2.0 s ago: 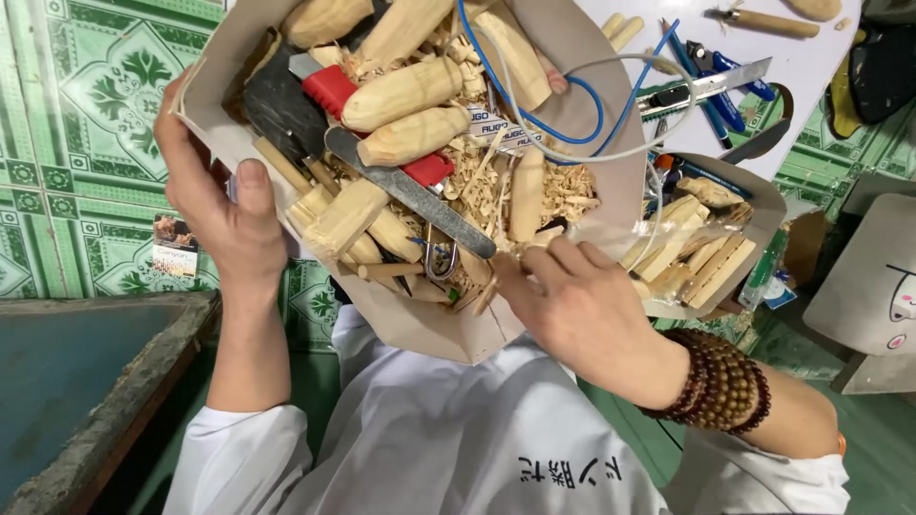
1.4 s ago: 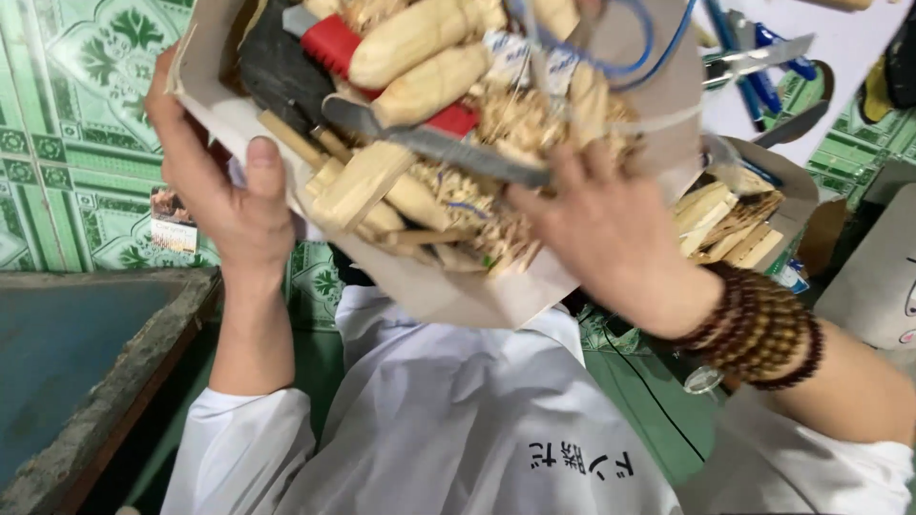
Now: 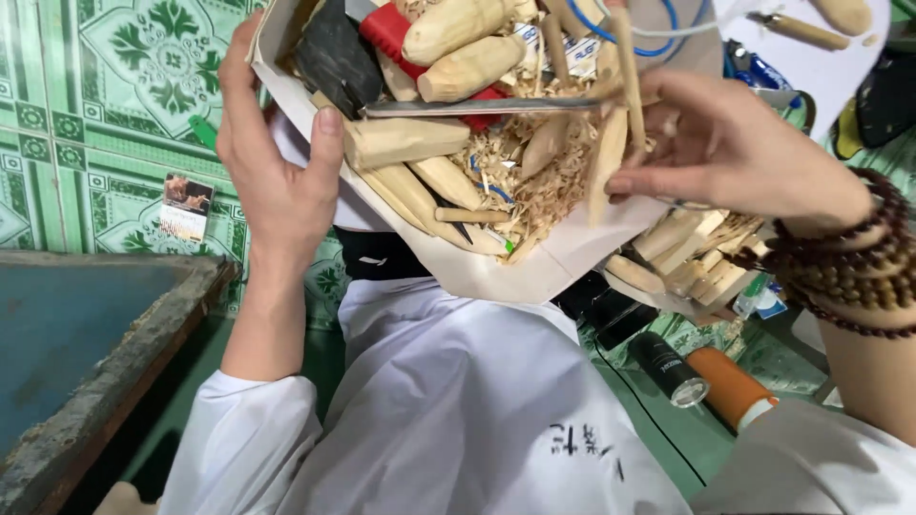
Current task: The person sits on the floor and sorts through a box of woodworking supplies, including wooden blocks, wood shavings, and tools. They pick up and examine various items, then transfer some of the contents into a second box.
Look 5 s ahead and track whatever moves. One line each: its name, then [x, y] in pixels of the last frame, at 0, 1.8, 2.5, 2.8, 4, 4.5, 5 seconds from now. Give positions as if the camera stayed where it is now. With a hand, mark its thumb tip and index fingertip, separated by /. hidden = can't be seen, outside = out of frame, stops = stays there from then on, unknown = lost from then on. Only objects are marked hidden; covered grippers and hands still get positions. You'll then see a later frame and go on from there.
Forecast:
large cardboard box: [479, 100] [553, 139] [553, 139] [553, 139] [487, 157] [523, 160] [504, 151]
gray metal file: [479, 106] hidden [444, 130] [444, 130] [383, 88] hidden hidden
oval wooden piece: [844, 11] hidden [824, 26] stops
right hand: [619, 194]/[593, 115] [861, 43]/[875, 23] outside/[900, 105] [880, 195]/[851, 201] [560, 197]/[585, 198] [501, 270]/[577, 249] [551, 174]/[619, 215]

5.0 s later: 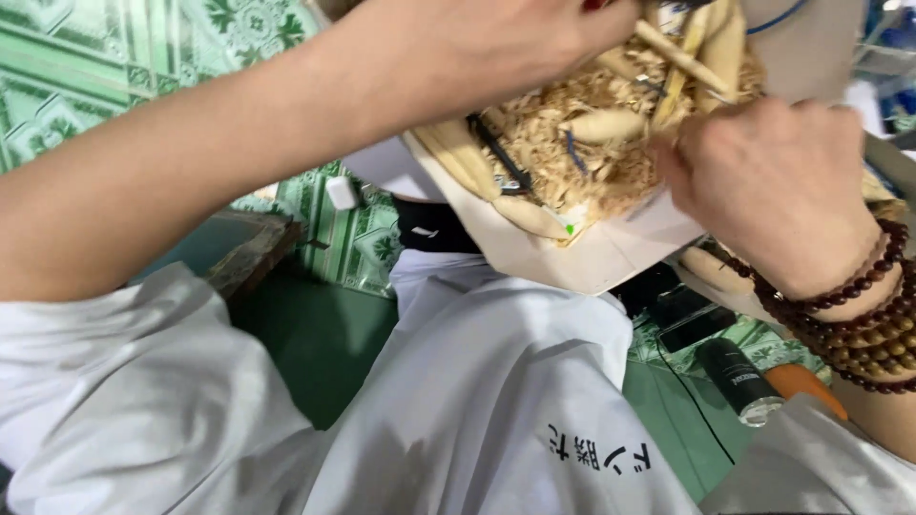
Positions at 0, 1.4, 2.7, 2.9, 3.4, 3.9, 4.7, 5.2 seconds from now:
large cardboard box: [601, 93] [622, 58] stops
gray metal file: hidden [530, 34] [530, 34] [530, 34] [530, 34] [530, 34] [554, 44] [574, 50]
angular wooden block: hidden hidden outside outside outside outside [675, 105] [675, 105]
flat tapered wooden piece: [530, 217] [530, 217] [530, 217] [530, 217] [530, 217] [530, 217] [530, 217] [581, 212]
left hand: [542, 36]/[569, 27] [486, 139]/[462, 145] [649, 150]/[664, 97] [634, 148]/[655, 89] [624, 145]/[650, 88] [519, 183]/[597, 106] [530, 151]/[576, 87] [563, 201]/[543, 179]
right hand: [653, 129]/[738, 182] [708, 158]/[707, 115] outside outside outside unknown

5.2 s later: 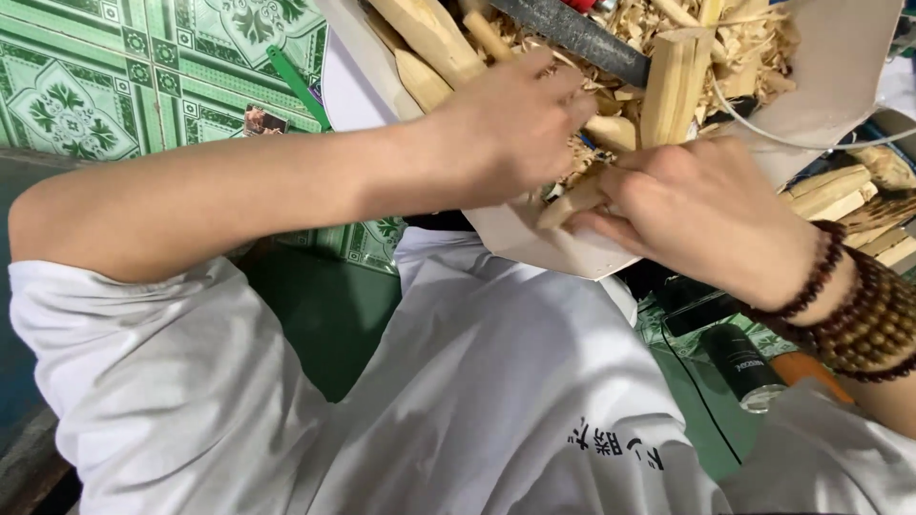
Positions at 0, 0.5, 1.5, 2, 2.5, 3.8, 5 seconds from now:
large cardboard box: [615, 72] [615, 72] [615, 72] [615, 72] [615, 72] [615, 72] [596, 22]
gray metal file: [572, 31] [581, 51] [540, 10] outside outside outside outside
flat tapered wooden piece: [575, 202] [713, 112] hidden hidden hidden outside hidden
left hand: [555, 191]/[537, 167] [614, 65]/[605, 26] outside [753, 188]/[768, 137] [688, 142]/[709, 105] [624, 124]/[694, 67] [542, 93]/[533, 92]
right hand: [569, 221]/[600, 202] [697, 178]/[722, 160] outside unknown

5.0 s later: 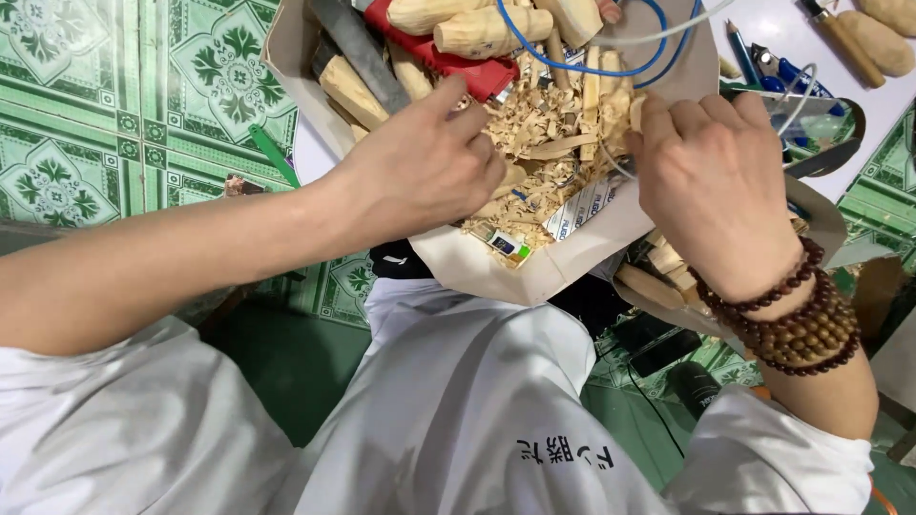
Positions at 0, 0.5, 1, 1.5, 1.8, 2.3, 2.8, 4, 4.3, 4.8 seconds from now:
large cardboard box: [501, 107] [469, 116] [465, 112] [467, 109] [469, 109] [471, 98] [456, 76] stops
gray metal file: [365, 54] [402, 54] [402, 54] [402, 54] [402, 54] [402, 54] [355, 1] [345, 32] [330, 37] [320, 42]
red utility knife: [451, 57] [451, 57] [451, 57] [451, 57] [451, 57] [451, 57] [441, 70] [395, 82] [385, 70] [400, 76]
blue wire: [594, 64] [594, 64] [594, 64] [594, 64] [594, 64] [594, 64] [485, 3] [551, 33] [571, 3] [516, 132]
white cable: [644, 36] [644, 36] [644, 36] [644, 36] [644, 36] [644, 36] [616, 16] [561, 290] stops
long rounded wooden block: [429, 10] [429, 10] [429, 10] [429, 10] [429, 10] [429, 10] [429, 10] [419, 11] [487, 43] hidden
long squared wooden block: [575, 17] [575, 17] [575, 17] [575, 17] [575, 17] [575, 17] outside outside outside outside
left hand: [464, 159]/[458, 158] [569, 163]/[570, 165] [535, 193]/[523, 197] [566, 188]/[556, 190] [542, 149]/[555, 151] [551, 165]/[562, 128] [454, 150]/[452, 151] [426, 171]/[419, 160] [394, 184]/[399, 162] [421, 153]/[430, 151]
right hand: [626, 125]/[655, 122] [561, 242]/[555, 222] [577, 275]/[568, 251] [579, 270]/[572, 259] [578, 275]/[570, 258] [613, 238]/[612, 201] [540, 46]/outside [484, 114]/[417, 65] [529, 119]/[488, 93] [460, 67]/outside

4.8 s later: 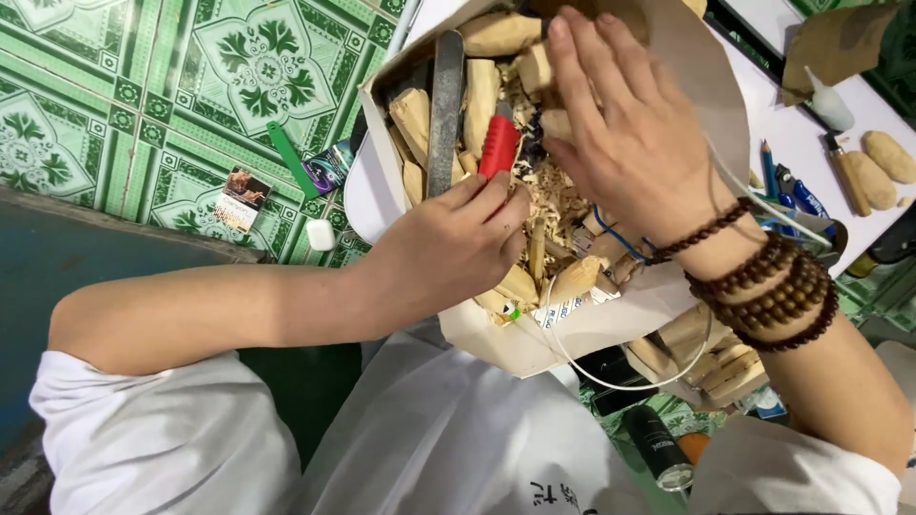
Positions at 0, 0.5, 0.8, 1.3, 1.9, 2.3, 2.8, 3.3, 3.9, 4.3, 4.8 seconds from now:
gray metal file: [445, 112] [457, 98] [457, 92] [464, 75] [463, 78] [468, 79] [454, 80] [456, 94] [459, 111] [450, 116] hidden
red utility knife: [498, 147] [487, 120] [487, 105] [478, 93] [466, 99] [477, 91] [474, 87] [537, 91] [637, 98] stops
blue wire: [630, 243] [629, 246] [607, 226] [657, 210] stops
short rounded wooden block: hidden [597, 183] hidden hidden hidden hidden hidden hidden [649, 209] stops
long squared wooden block: [541, 67] hidden hidden hidden [703, 188] [671, 161] stops
left hand: [498, 218]/[507, 218] [498, 238]/[530, 192] [510, 206]/[530, 177] [509, 192]/[518, 163] [510, 171]/[502, 151] [505, 191]/[485, 176] [497, 192]/[490, 170] [566, 125]/[562, 104] [510, 199]/[499, 209] [515, 190]/[518, 166] [546, 164]/[533, 146]
right hand: [543, 140]/[559, 30] [572, 208]/[599, 181] [582, 246]/[570, 219] [569, 181]/[554, 114] [550, 197]/[567, 91] [557, 280]/[530, 249] [546, 298]/[553, 247] [551, 212]/[590, 165] [555, 291]/[576, 285] [548, 276]/[544, 270] [513, 280]/[542, 225]

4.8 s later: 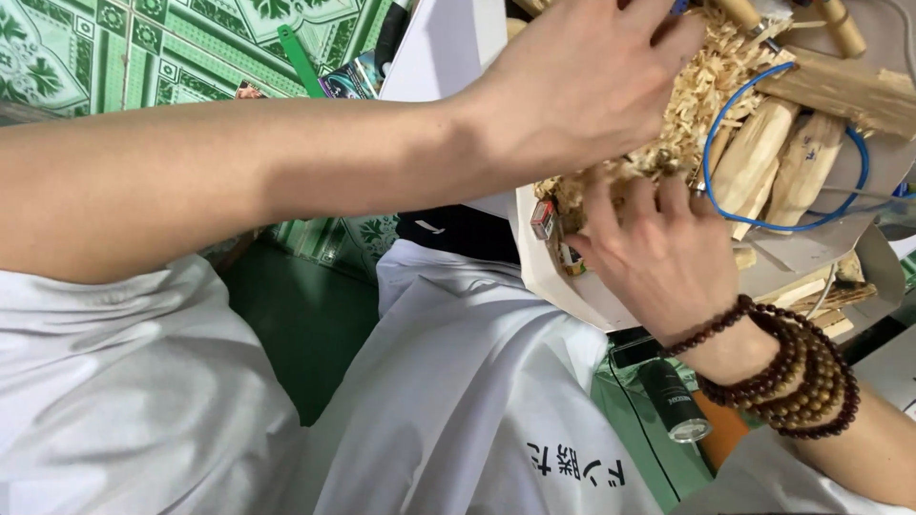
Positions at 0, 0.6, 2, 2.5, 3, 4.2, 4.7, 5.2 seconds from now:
thin wooden stick: hidden hidden hidden hidden hidden [632, 147] outside hidden
left hand: [625, 96]/[610, 73] [631, 60]/[622, 42] unknown
right hand: [562, 236]/[607, 173] [573, 195]/[600, 186] [622, 141]/[654, 120] [562, 214]/[596, 166] [604, 57]/[616, 30] [691, 187]/[705, 164] outside unknown

